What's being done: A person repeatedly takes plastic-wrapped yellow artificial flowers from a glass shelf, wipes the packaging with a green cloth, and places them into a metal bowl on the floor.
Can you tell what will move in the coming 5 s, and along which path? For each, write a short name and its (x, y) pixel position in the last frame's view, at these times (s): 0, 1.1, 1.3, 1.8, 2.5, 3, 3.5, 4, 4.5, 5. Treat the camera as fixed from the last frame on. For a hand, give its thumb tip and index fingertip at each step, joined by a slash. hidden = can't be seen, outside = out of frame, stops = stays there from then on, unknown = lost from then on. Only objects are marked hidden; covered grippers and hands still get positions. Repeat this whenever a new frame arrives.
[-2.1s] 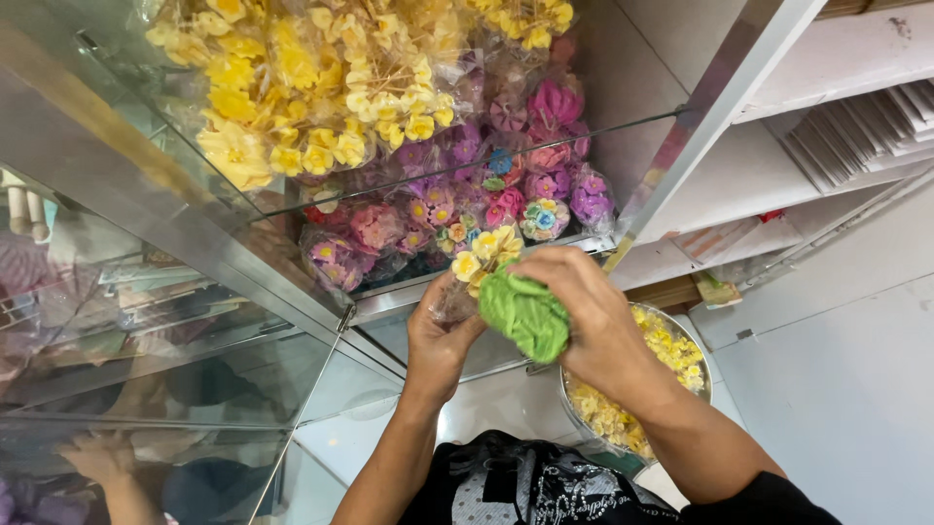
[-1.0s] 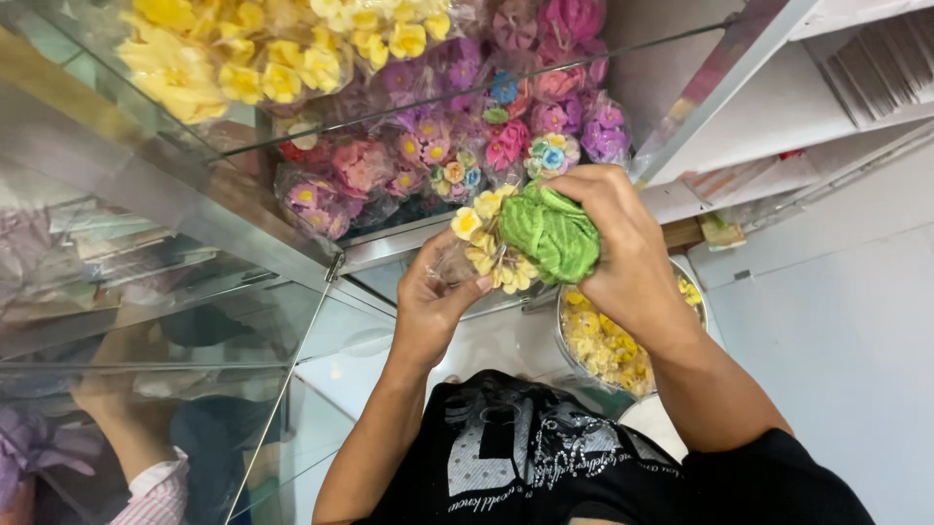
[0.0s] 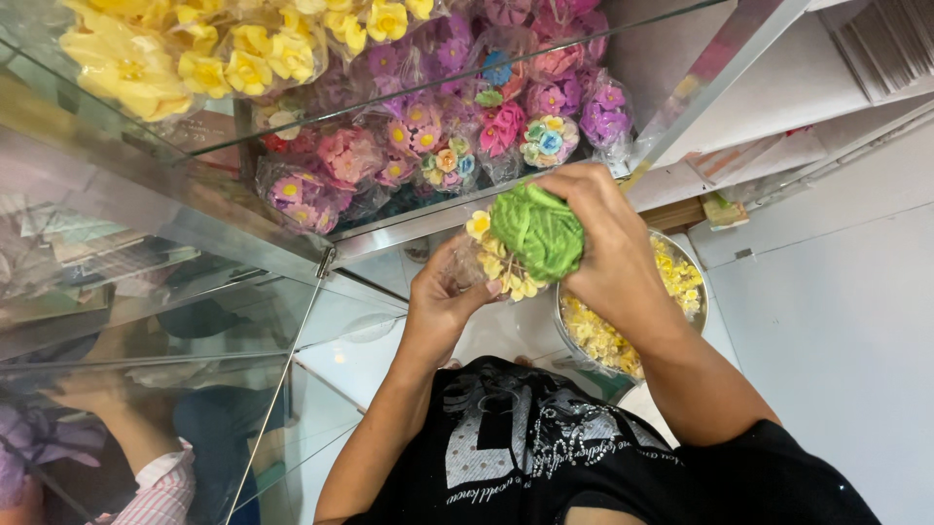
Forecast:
green striped cloth: (536, 232) (500, 254) (477, 273) (506, 287) (566, 273) (571, 281) (539, 295) (522, 301) (523, 322) (540, 321)
packet of small yellow flowers: (492, 257) (460, 242) (456, 230) (487, 236) (514, 265) (523, 276) (503, 275) (492, 271) stops
left hand: (502, 290)/(480, 239) (468, 284)/(446, 233) (466, 282)/(446, 233) (488, 291)/(475, 241) (513, 309)/(497, 259) (526, 319)/(518, 269) (515, 321)/(509, 270) (499, 321)/(491, 269) (481, 321)/(467, 269) (482, 319)/(465, 269)
right hand: (531, 252)/(529, 193) (493, 276)/(492, 221) (473, 293)/(470, 235) (498, 298)/(508, 246) (546, 291)/(569, 237) (554, 296)/(579, 247) (521, 305)/(548, 252) (507, 314)/(530, 262) (509, 339)/(524, 286) (526, 343)/(539, 287)

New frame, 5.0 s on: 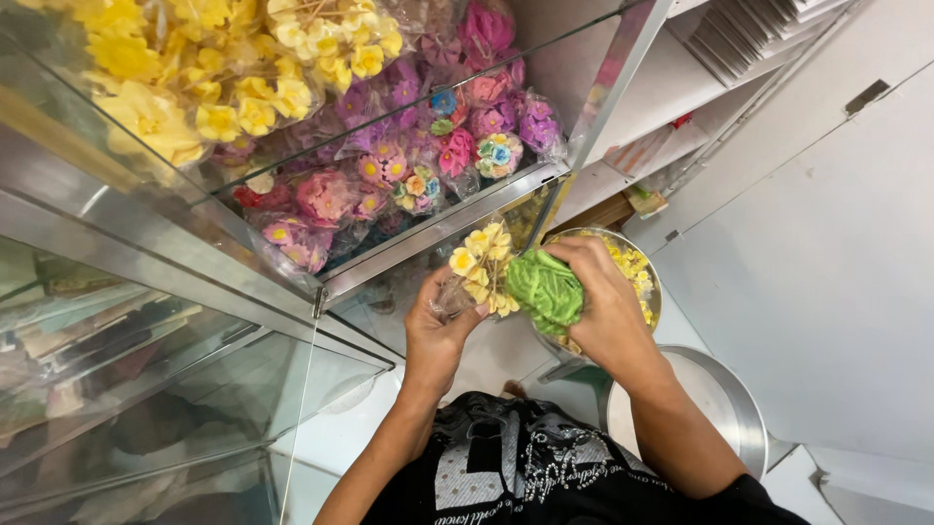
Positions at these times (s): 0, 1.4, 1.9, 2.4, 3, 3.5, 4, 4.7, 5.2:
green striped cloth: (544, 290) (548, 331) (483, 359) (493, 341) (516, 305) (496, 330) (499, 336) (552, 316) (548, 322)
packet of small yellow flowers: (482, 268) (483, 291) (433, 303) (456, 288) (461, 297) (466, 289) (473, 287) (500, 319) (495, 321)
left hand: (486, 314)/(459, 274) (496, 339)/(463, 301) (448, 356)/(417, 315) (465, 341)/(436, 302) (470, 344)/(439, 304) (490, 345)/(467, 301) (495, 350)/(474, 306) (484, 349)/(454, 294) (475, 336)/(481, 310)
right hand: (536, 315)/(537, 259) (538, 353)/(536, 304) (483, 380)/(480, 331) (496, 357)/(485, 311) (511, 328)/(508, 281) (492, 345)/(486, 290) (495, 356)/(485, 303) (525, 297)/(525, 311) (537, 309)/(538, 275)

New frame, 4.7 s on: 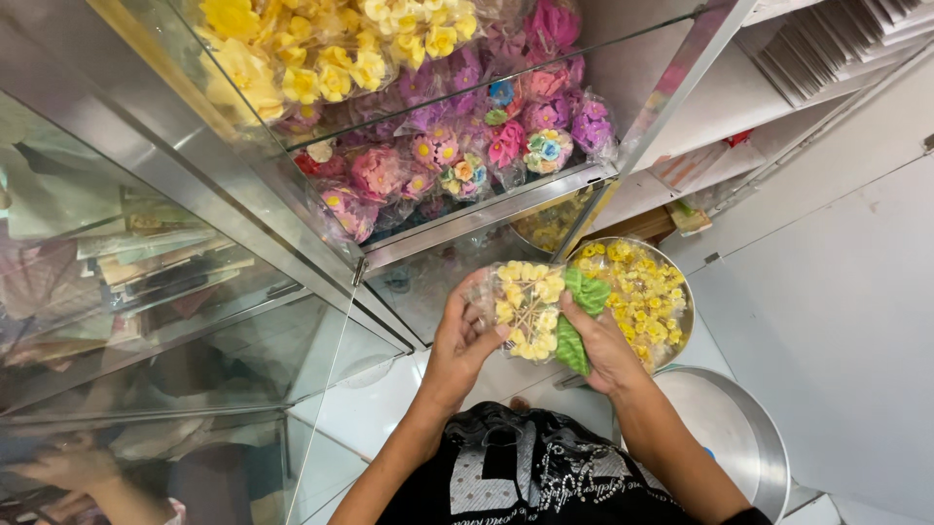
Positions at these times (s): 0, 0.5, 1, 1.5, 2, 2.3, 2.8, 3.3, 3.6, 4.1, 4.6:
green striped cloth: (579, 312) (575, 318) (566, 307) (561, 317) (567, 317) (591, 277) (573, 284) (551, 286) (569, 265) (570, 259) (557, 280)
packet of small yellow flowers: (527, 309) (523, 311) (509, 297) (515, 293) (519, 292) (525, 300) (521, 297) (508, 289) (517, 291) (517, 287) (508, 268)
left hand: (508, 336)/(485, 280) (501, 323)/(510, 298) (521, 340)/(499, 289) (525, 340)/(508, 290) (530, 335)/(512, 285) (522, 335)/(505, 288) (525, 330)/(506, 285) (528, 323)/(506, 279) (525, 324)/(504, 281) (527, 319)/(505, 277) (521, 307)/(494, 264)
right hand: (555, 290)/(553, 304) (566, 303)/(570, 271) (554, 321)/(567, 271) (555, 334)/(552, 285) (560, 327)/(564, 276) (582, 291)/(592, 243) (564, 299)/(569, 246) (550, 303)/(548, 252) (566, 286)/(566, 237) (562, 283)/(567, 227) (553, 298)/(552, 248)

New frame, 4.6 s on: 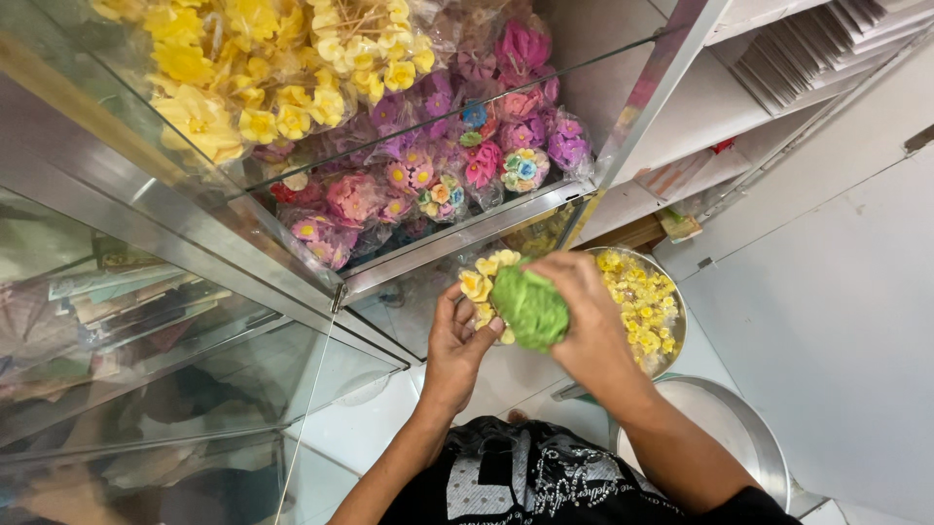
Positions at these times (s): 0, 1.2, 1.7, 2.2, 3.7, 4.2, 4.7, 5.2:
green striped cloth: (530, 305) (638, 90) outside outside (727, 325) (663, 394) (643, 409) (646, 378)
packet of small yellow flowers: (486, 290) (550, 51) outside outside hidden hidden hidden hidden
left hand: (499, 329)/(472, 286) (545, 126)/(511, 22) (510, 24)/outside (456, 0)/outside (614, 276)/(624, 259) (573, 352)/(578, 335) (583, 352)/(600, 343) (601, 347)/(595, 326)
right hand: (528, 322)/(522, 273) (591, 115)/(651, 32) outside outside (712, 316)/(724, 307) (654, 378)/(657, 386) (636, 390)/(638, 402) (640, 359)/(643, 370)

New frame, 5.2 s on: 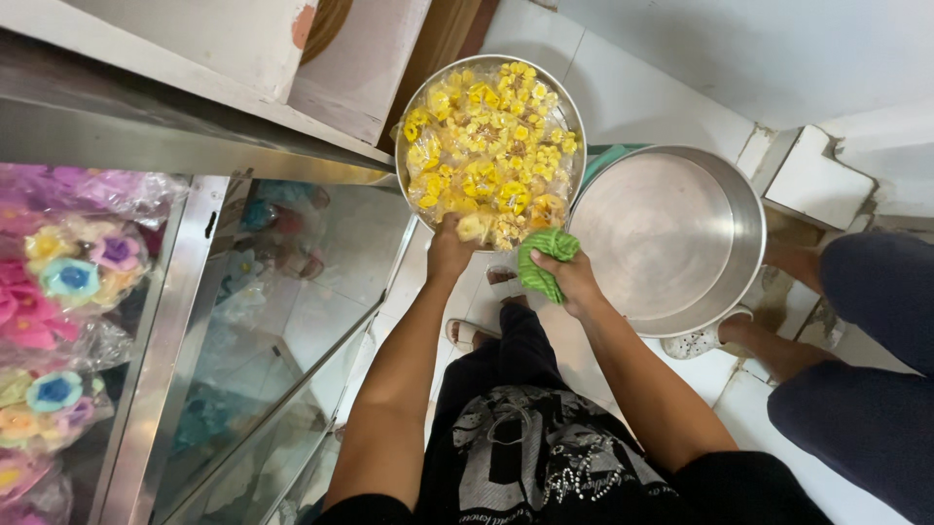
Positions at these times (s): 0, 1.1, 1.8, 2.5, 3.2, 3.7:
green striped cloth: (544, 261) outside outside outside outside outside
packet of large pale yellow flowers: (474, 226) outside outside outside outside outside
left hand: (485, 241)/(465, 219) outside outside outside outside outside
right hand: (523, 251)/(539, 245) outside outside outside outside outside

